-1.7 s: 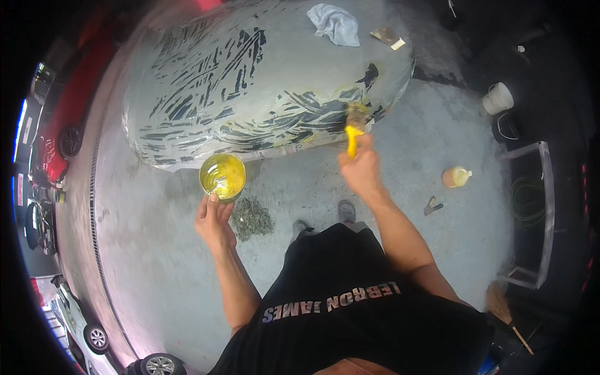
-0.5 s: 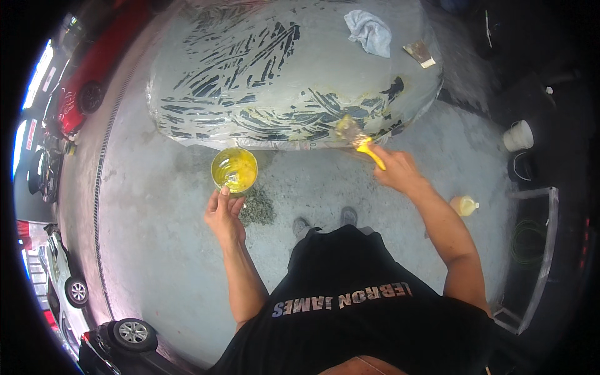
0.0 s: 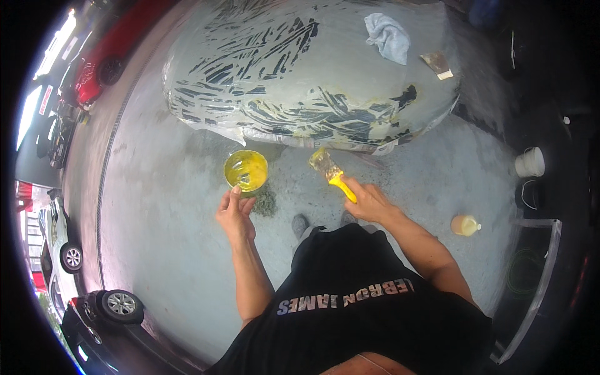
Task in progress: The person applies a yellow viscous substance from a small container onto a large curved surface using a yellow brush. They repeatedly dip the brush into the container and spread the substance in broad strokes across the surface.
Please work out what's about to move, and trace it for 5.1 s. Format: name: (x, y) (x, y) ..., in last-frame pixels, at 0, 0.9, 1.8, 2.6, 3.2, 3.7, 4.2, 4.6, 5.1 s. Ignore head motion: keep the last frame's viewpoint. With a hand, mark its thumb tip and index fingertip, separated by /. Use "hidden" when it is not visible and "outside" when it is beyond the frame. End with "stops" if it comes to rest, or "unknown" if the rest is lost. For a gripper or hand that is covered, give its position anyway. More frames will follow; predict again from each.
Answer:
green can of yellow paste: (246, 172) (247, 171) (256, 161) (249, 156) (246, 162) (246, 162) (258, 159) (248, 142) (210, 123)
yellow-handled paintbrush: (335, 177) (364, 152) (397, 142) (386, 158) (397, 128) (407, 112) (375, 108) (260, 136) (244, 112)
left hand: (234, 188)/(235, 186) (235, 186)/(237, 185) (242, 176)/(247, 175) (233, 173)/(240, 171) (230, 180)/(237, 177) (231, 180)/(238, 177) (244, 180)/(244, 174) (246, 156)/(236, 148) (203, 134)/(207, 132)
right hand: (348, 201)/(343, 177) (379, 169)/(370, 156) (405, 159)/(398, 150) (389, 175)/(382, 169) (409, 141)/(400, 138) (415, 126)/(407, 125) (394, 128)/(384, 117) (283, 144)/(280, 138) (257, 108)/(257, 113)

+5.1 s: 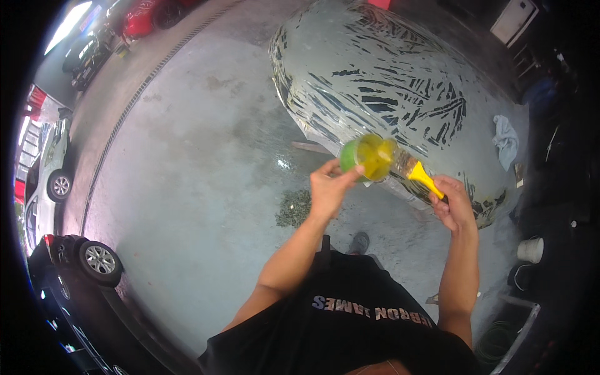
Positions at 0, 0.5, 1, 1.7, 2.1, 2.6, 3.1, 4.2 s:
green can of yellow paste: (367, 157) (288, 152) (261, 178) (254, 187) (256, 188) (248, 198) (254, 196) (252, 191)
yellow-handled paintbrush: (417, 172) (351, 94) (340, 123) (301, 99) (315, 104) (308, 100) (350, 90) (310, 104)
left hand: (359, 169)/(350, 162) (278, 163)/(280, 164) (251, 193)/(255, 192) (246, 204)/(248, 201) (248, 204)/(250, 200) (243, 216)/(244, 213) (251, 210)/(250, 206) (245, 207)/(246, 203)
right hand: (437, 180)/(430, 181) (365, 100)/(362, 102) (358, 139)/(355, 132) (320, 110)/(319, 106) (333, 116)/(332, 112) (328, 113)/(325, 107) (362, 102)/(360, 91) (326, 118)/(323, 112)

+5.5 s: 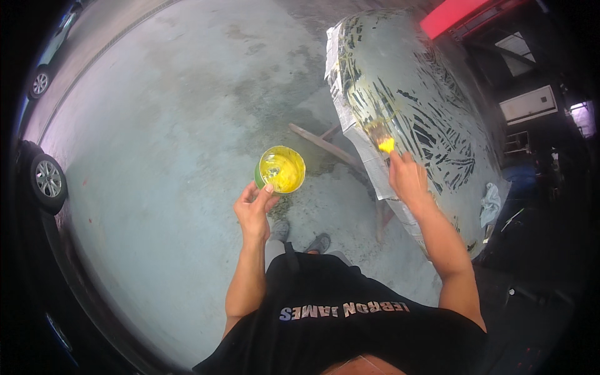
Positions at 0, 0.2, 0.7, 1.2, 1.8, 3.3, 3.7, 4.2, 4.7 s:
green can of yellow paste: (280, 171) (284, 166) (297, 165) (307, 167) (315, 171) (340, 164) (361, 155) (407, 170) (389, 135)
yellow-handled paintbrush: (385, 144) (399, 159) (400, 173) (399, 175) (411, 189) (404, 114) (453, 174) (423, 193) (443, 146)
left hand: (268, 186)/(264, 179) (270, 180)/(265, 173) (282, 179)/(278, 173) (293, 181)/(288, 173) (301, 183)/(295, 174) (326, 172)/(319, 166) (347, 160)/(338, 152) (407, 181)/(393, 159) (385, 138)/(370, 133)
right hand: (393, 167)/(395, 160) (406, 177)/(408, 171) (404, 192)/(405, 188) (401, 199)/(403, 189) (415, 211)/(415, 201) (409, 129)/(411, 121) (457, 193)/(457, 183) (429, 208)/(429, 198) (444, 162)/(445, 157)

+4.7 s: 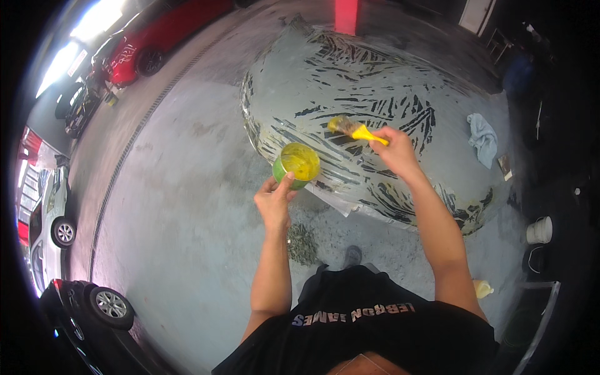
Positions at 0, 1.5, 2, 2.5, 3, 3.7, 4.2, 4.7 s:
green can of yellow paste: (297, 166) (265, 202) (265, 200) (269, 191) (276, 187) (270, 200) (281, 188) (299, 177)
yellow-handled paintbrush: (362, 132) (334, 105) (339, 99) (361, 108) (326, 139) (368, 150) (370, 170) (393, 144)
left hand: (289, 175)/(284, 175) (256, 218)/(254, 215) (256, 217)/(255, 214) (258, 207)/(257, 205) (264, 203)/(262, 199) (261, 215)/(260, 211) (269, 202)/(268, 199) (296, 185)/(290, 183)
right hand: (372, 147)/(373, 140) (350, 107)/(348, 105) (351, 104)/(350, 99) (375, 116)/(375, 112) (342, 150)/(343, 145) (381, 158)/(382, 152) (383, 178)/(384, 172) (410, 153)/(408, 146)

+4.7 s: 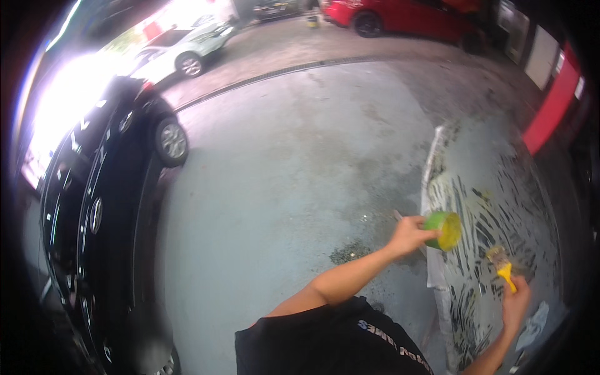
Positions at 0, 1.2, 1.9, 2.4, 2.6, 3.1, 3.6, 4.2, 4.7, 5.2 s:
green can of yellow paste: (442, 231) (485, 259) (468, 226) (426, 217) (416, 217) (415, 217) (419, 217) (426, 218) (433, 226) (438, 227)
yellow-handled paintbrush: (504, 270) (487, 287) (516, 272) (507, 263) (503, 268) (509, 279) (486, 291) (478, 298) (477, 279) (462, 272)
left hand: (438, 233)/(432, 227) (478, 270)/(470, 253) (461, 225)/(452, 220) (413, 219)/(407, 215) (404, 219)/(398, 215) (402, 219)/(397, 216) (405, 218)/(401, 215) (412, 219)/(407, 215) (420, 226)/(416, 222) (425, 225)/(421, 221)
right hand: (507, 286)/(509, 281) (489, 297)/(491, 294) (511, 283)/(512, 282) (505, 279)/(507, 276) (503, 279)/(505, 275) (510, 285)/(511, 279) (482, 313)/(484, 299) (477, 310)/(479, 303) (473, 299)/(475, 295) (462, 291)/(466, 281)

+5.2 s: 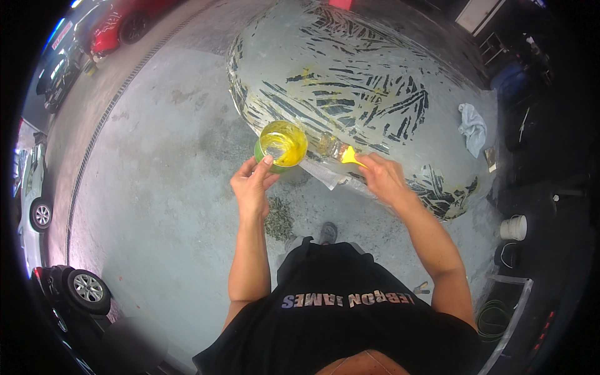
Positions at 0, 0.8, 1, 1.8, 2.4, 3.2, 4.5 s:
green can of yellow paste: (281, 145) (277, 159) (284, 151) (341, 146) (328, 119) (309, 93) (269, 123)
yellow-handled paintbrush: (348, 156) (381, 122) (343, 135) (367, 164) (435, 113) (378, 146) (378, 159)
left hand: (265, 157)/(263, 155) (264, 170)/(260, 165) (272, 163)/(266, 159) (344, 162)/(320, 142) (315, 126)/(305, 126) (296, 99)/(286, 106) (249, 133)/(253, 138)
right hand: (366, 170)/(361, 159) (391, 125)/(392, 126) (360, 139)/(359, 139) (379, 163)/(380, 166) (444, 123)/(440, 126) (393, 159)/(391, 153) (386, 179)/(385, 171)

